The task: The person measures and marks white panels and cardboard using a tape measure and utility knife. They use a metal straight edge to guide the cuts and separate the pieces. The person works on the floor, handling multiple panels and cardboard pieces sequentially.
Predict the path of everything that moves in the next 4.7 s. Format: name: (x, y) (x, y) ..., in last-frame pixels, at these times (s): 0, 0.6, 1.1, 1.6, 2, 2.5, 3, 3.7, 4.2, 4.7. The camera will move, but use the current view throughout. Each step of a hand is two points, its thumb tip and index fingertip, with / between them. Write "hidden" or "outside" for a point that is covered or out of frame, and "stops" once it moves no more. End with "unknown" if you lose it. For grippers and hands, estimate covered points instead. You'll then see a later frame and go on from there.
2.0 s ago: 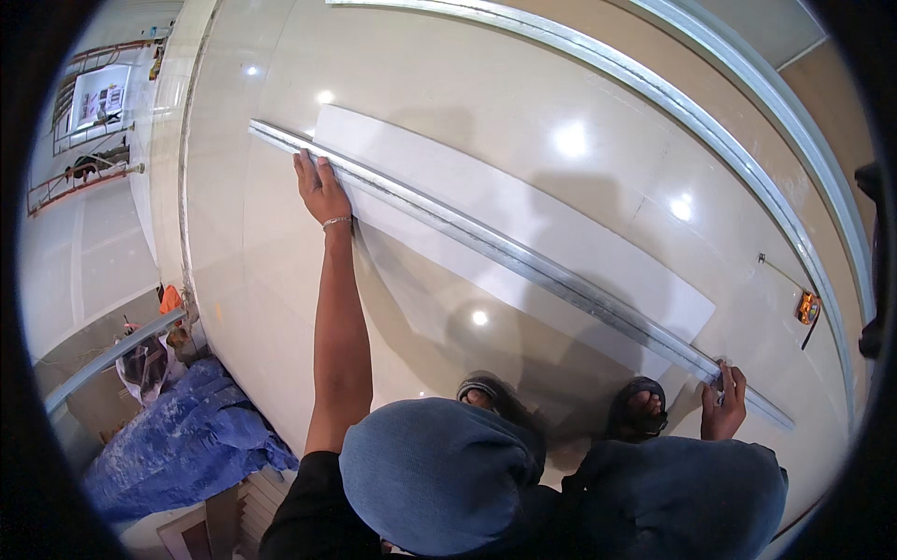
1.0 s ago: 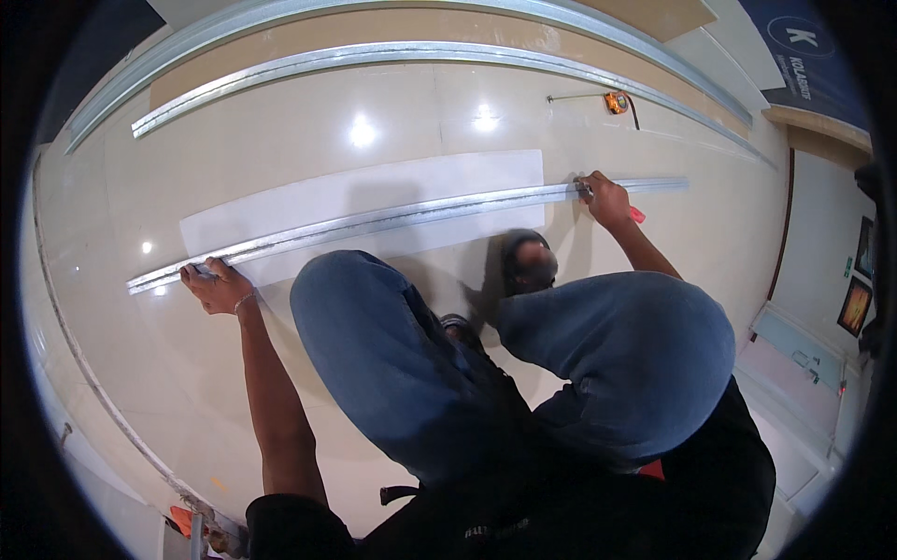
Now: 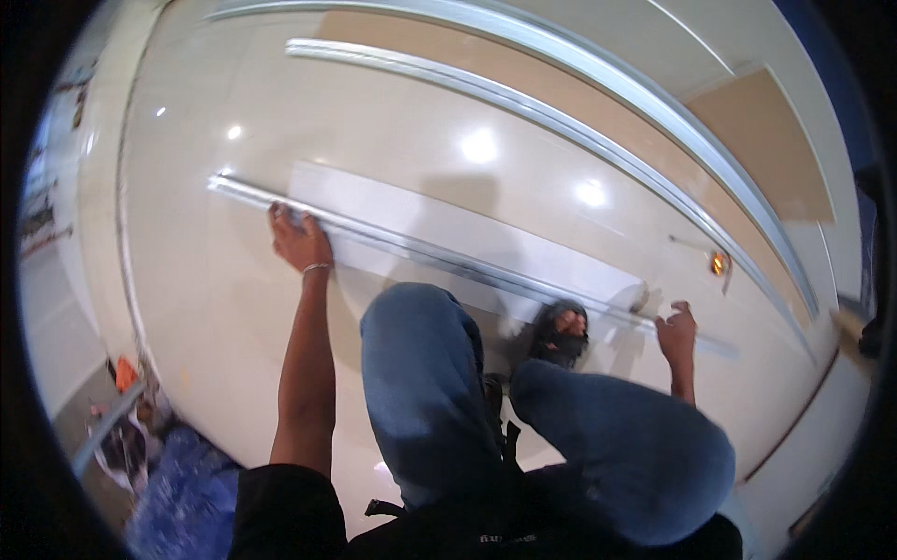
metal straight edge channel: (462, 265) (443, 253) (401, 235) (331, 223) (332, 227) (370, 231) (454, 258) (460, 259) (354, 240) (430, 255)
red utility knife: hidden (592, 314) (418, 246) (394, 235) (376, 227) (355, 218) (560, 286) (653, 295) (305, 201) (337, 210)
right hand: (656, 324)/(671, 308) (592, 282)/(575, 280) (406, 227)/(411, 225) (327, 215)/(314, 194) (319, 212)/(307, 192) (384, 237)/(363, 211) (580, 308)/(558, 278) (666, 324)/(657, 290) (326, 216)/(313, 193) (354, 221)/(340, 209)

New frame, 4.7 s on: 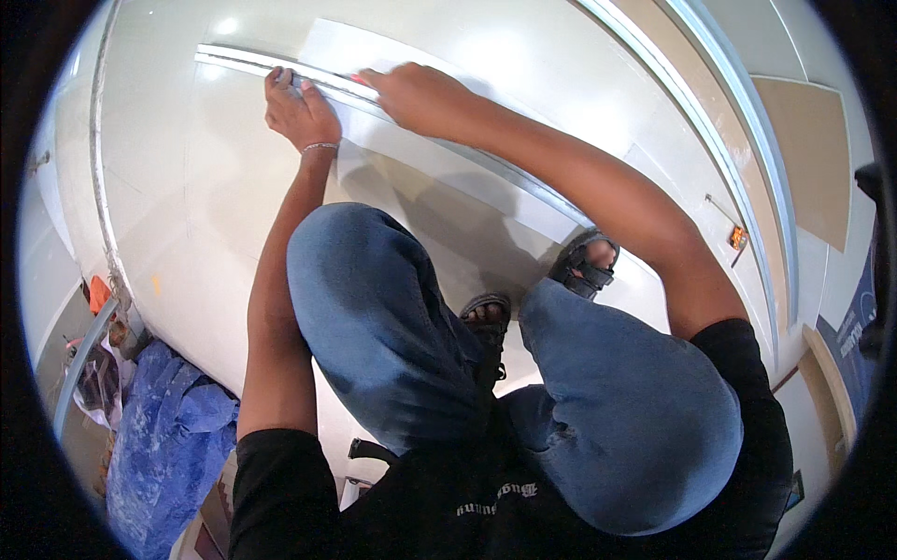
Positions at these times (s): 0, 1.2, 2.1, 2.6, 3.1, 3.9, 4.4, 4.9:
metal straight edge channel: (455, 150) (496, 171) (583, 211) (673, 202) (647, 205) stops
white gypsum panel with brown back: (448, 157) (448, 157) (448, 157) (580, 250) (559, 266) (551, 325) (545, 317) (527, 342)
red utility knife: (362, 78) (704, 297) (712, 265) stops
left hand: (309, 83)/(286, 70) (290, 79)/(270, 67) (367, 123)/(320, 119) (514, 227)/(519, 196) (506, 239)/(497, 211) (505, 260)/(511, 232) (498, 258)/(504, 232) (416, 214)/(448, 168)
right hand: (378, 95)/(361, 81) (700, 308)/(703, 282) (629, 251)/(647, 232) (667, 215)/(685, 203) (628, 217)/(645, 190) (558, 286)/(555, 252) (568, 297)/(572, 263) (600, 336)/(590, 300)

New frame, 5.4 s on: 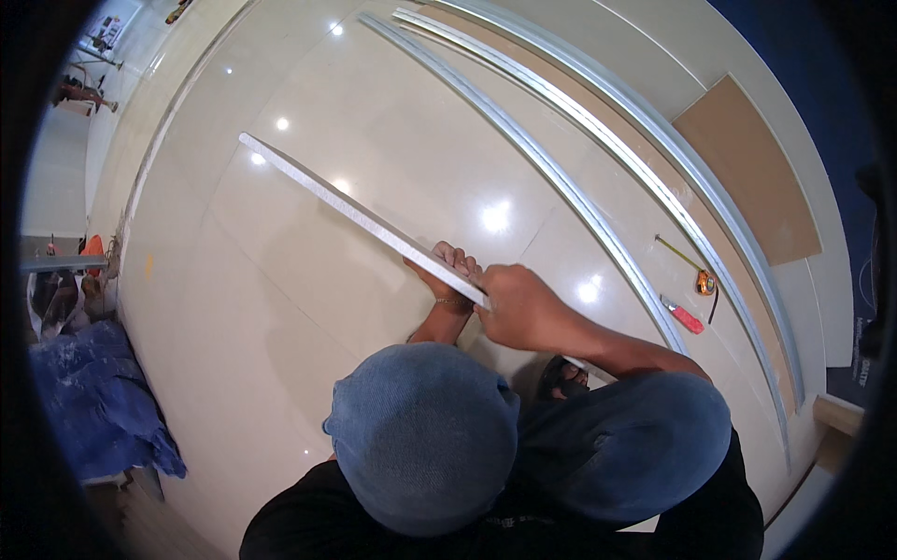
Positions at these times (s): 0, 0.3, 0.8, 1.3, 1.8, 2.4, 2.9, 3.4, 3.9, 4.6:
white gypsum panel with brown back: (428, 263) (420, 270) (419, 257) (430, 262) (434, 263) (432, 270) (428, 253) (427, 263) (440, 275) (447, 270)
left hand: (404, 252)/(445, 264) (437, 260)/(449, 272) (445, 238)/(464, 226) (398, 249)/(441, 232) (411, 230)/(444, 219) (400, 246)/(436, 237) (377, 243)/(407, 224) (418, 228)/(440, 231) (427, 239)/(436, 242) (434, 237)/(447, 234)
right hand: (478, 312)/(480, 292) (483, 329)/(481, 310) (457, 338)/(464, 288) (483, 290)/(485, 256) (453, 313)/(433, 246) (449, 328)/(431, 255) (455, 301)/(438, 233) (443, 320)/(430, 252) (470, 268)/(467, 154) (507, 340)/(487, 277)

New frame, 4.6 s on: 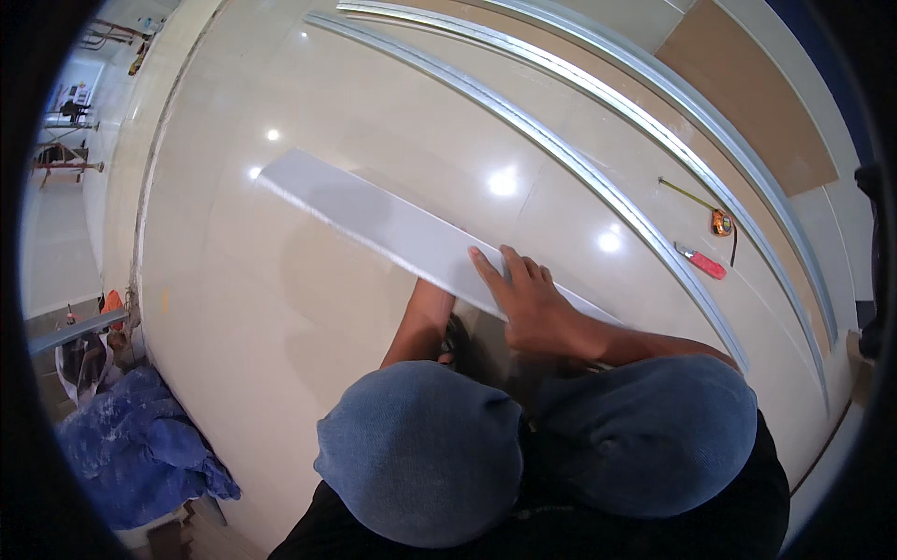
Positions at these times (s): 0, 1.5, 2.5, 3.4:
white gypsum panel with brown back: (442, 252) (307, 56) (178, 26) (104, 32)
red utility knife: (702, 260) (702, 260) (612, 191) (355, 98)
right hand: (511, 317)/(478, 255) (421, 122)/(404, 68) (604, 197)/(600, 182) (352, 138)/(357, 90)

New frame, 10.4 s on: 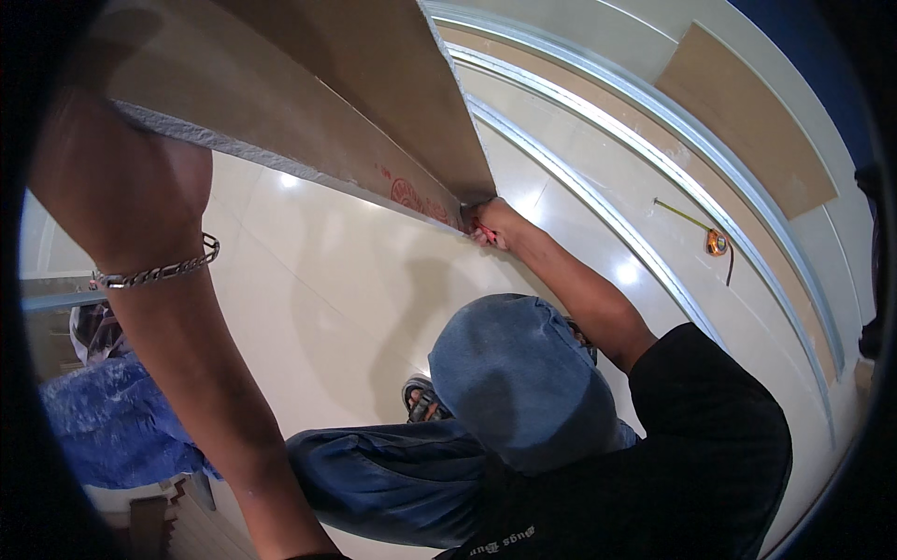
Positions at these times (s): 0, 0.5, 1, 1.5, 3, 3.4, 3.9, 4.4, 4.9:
white gypsum panel with brown back: (336, 105) (318, 86) (227, 12) outside hidden hidden outside (201, 35) (209, 234)
red utility knife: (479, 231) (477, 213) (582, 98) hidden hidden hidden (328, 87) outside hidden
right hand: (464, 216)/(471, 221) (455, 195)/(455, 199) (530, 151)/(559, 8) unknown

